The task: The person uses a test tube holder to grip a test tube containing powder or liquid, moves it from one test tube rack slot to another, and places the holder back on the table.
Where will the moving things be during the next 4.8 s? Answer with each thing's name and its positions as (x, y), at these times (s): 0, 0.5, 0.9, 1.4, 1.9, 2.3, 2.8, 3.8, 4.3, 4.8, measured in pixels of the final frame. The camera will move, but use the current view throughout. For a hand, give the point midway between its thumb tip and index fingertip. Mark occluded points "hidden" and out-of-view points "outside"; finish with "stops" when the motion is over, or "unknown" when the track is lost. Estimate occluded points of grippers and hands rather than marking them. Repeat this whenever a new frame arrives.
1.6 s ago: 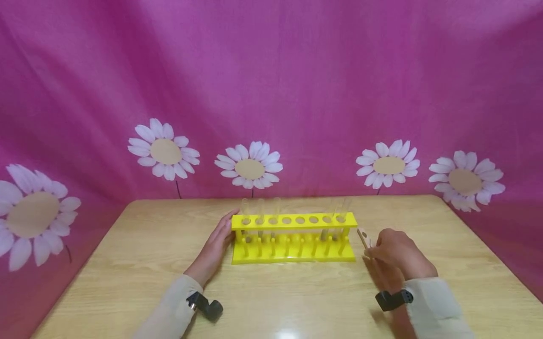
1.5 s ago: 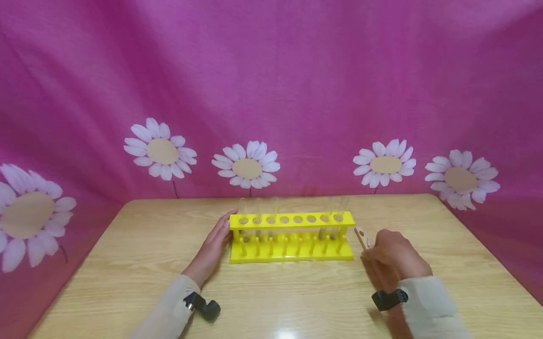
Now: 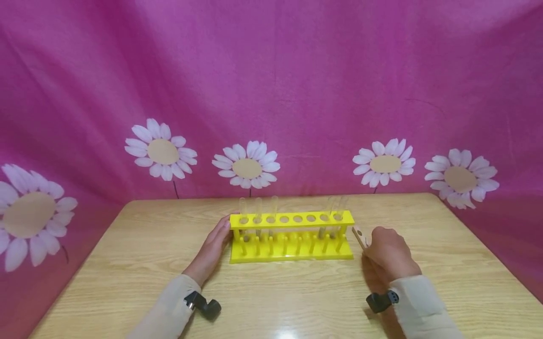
wooden test tube holder: (364, 243) (366, 238) (372, 222) (375, 206) (372, 199) (362, 202) (351, 206) (346, 209) (341, 215) (339, 220)
right hand: (371, 249) (371, 245) (375, 236) (379, 213) (368, 210) (361, 212) (353, 215) (349, 218) (346, 224) (344, 229)

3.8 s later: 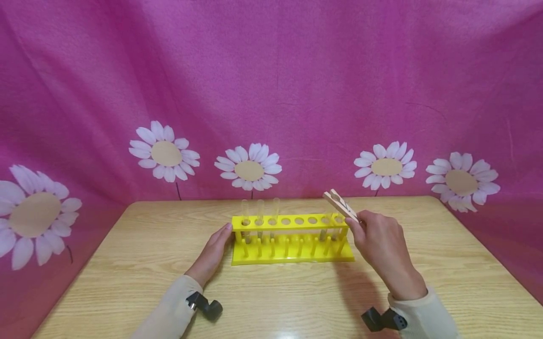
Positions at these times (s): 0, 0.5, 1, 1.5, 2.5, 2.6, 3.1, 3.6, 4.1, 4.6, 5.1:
wooden test tube holder: (347, 211) (343, 217) (340, 222) (339, 222) (338, 222) (338, 222) (340, 219) (344, 215) (345, 211) (347, 209) (343, 208)
glass test tube with grey powder: (327, 218) (327, 218) (327, 218) (327, 218) (327, 216) (326, 216) (327, 214) (330, 208) (331, 203) (332, 200) (328, 199)
right hand: (350, 220) (347, 226) (346, 231) (344, 232) (341, 234) (342, 235) (344, 231) (347, 227) (350, 225) (350, 222) (346, 221)

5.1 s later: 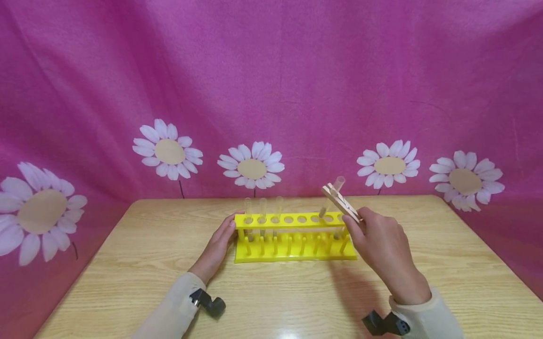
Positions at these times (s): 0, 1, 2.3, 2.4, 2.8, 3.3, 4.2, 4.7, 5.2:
wooden test tube holder: (345, 206) (335, 215) (329, 222) (329, 222) (329, 222) (328, 224) (330, 216) (331, 211) (335, 206)
glass test tube with grey powder: (331, 198) (322, 205) (317, 217) stops
right hand: (349, 220) (340, 227) (336, 234) (336, 234) (334, 235) (333, 237) (334, 229) (334, 225) (338, 220)

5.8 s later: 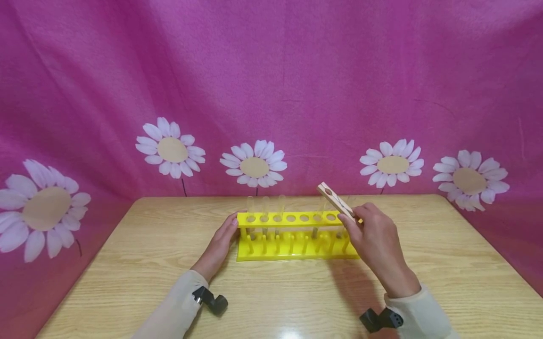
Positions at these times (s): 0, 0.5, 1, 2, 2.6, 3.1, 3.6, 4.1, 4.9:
wooden test tube holder: (340, 204) (351, 200) (362, 197) (380, 200) (381, 208) (380, 216) (378, 226) (378, 235) (378, 241)
right hand: (343, 217) (352, 213) (361, 210) (383, 203) (383, 214) (382, 225) (381, 233) (381, 243) (382, 248)

